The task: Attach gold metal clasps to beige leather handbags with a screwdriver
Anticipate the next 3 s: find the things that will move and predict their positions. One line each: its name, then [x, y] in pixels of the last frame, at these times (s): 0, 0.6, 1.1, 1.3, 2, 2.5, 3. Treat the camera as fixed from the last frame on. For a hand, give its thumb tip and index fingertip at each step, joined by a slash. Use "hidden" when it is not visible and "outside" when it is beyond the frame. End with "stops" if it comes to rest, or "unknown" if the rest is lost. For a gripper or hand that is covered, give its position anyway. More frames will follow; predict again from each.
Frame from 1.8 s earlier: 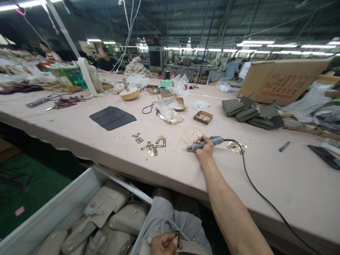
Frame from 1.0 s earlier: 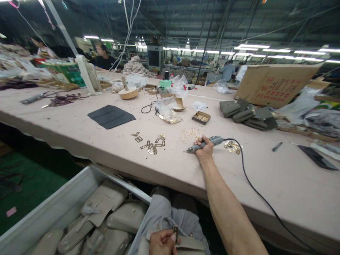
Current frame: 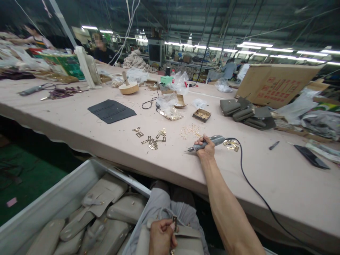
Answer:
beige leather handbag: [174, 242] [173, 247] [173, 247] [173, 247] [174, 248] [172, 253] [172, 254]

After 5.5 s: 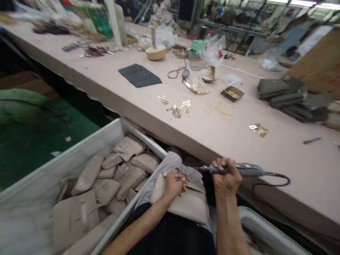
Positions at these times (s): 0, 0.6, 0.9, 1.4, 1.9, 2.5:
gray electric screwdriver: [234, 169] [229, 176] [223, 176] [218, 173] [208, 168] [219, 174]
gold metal clasp: [185, 177] [190, 180] [190, 181] stops
right hand: [232, 160]/[229, 165] [217, 166]/[218, 171] [209, 167]/[212, 172] [202, 166]/[206, 171] [192, 166]/[197, 172] [201, 169]/[205, 173]

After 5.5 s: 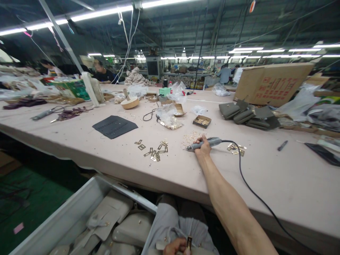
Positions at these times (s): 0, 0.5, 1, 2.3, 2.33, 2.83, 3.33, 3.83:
gray electric screwdriver: [205, 144] [204, 144] [215, 148] [211, 246] [210, 250] [203, 249] [204, 243] [253, 181]
gold metal clasp: hidden hidden [189, 241] [186, 244] [186, 244] [185, 246] [189, 249] [188, 251]
right hand: [206, 132]/[203, 139] [205, 132]/[203, 139] [216, 136]/[213, 143] unknown

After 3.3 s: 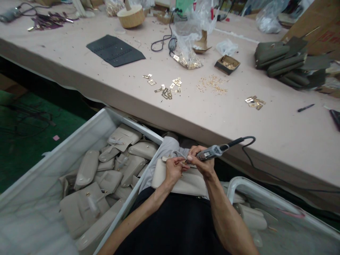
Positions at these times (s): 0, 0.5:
gray electric screwdriver: [206, 154] [268, 123]
right hand: [188, 157]/[193, 159] [265, 112]/[264, 117]

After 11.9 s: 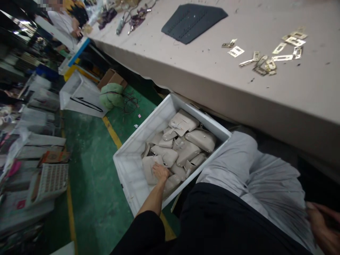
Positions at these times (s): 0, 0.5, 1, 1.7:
beige leather handbag: [153, 169] [155, 169] [155, 167] outside
left hand: [167, 168]/[162, 165] [154, 164]/[155, 168] [139, 160]/[140, 163] [279, 244]/[293, 250]

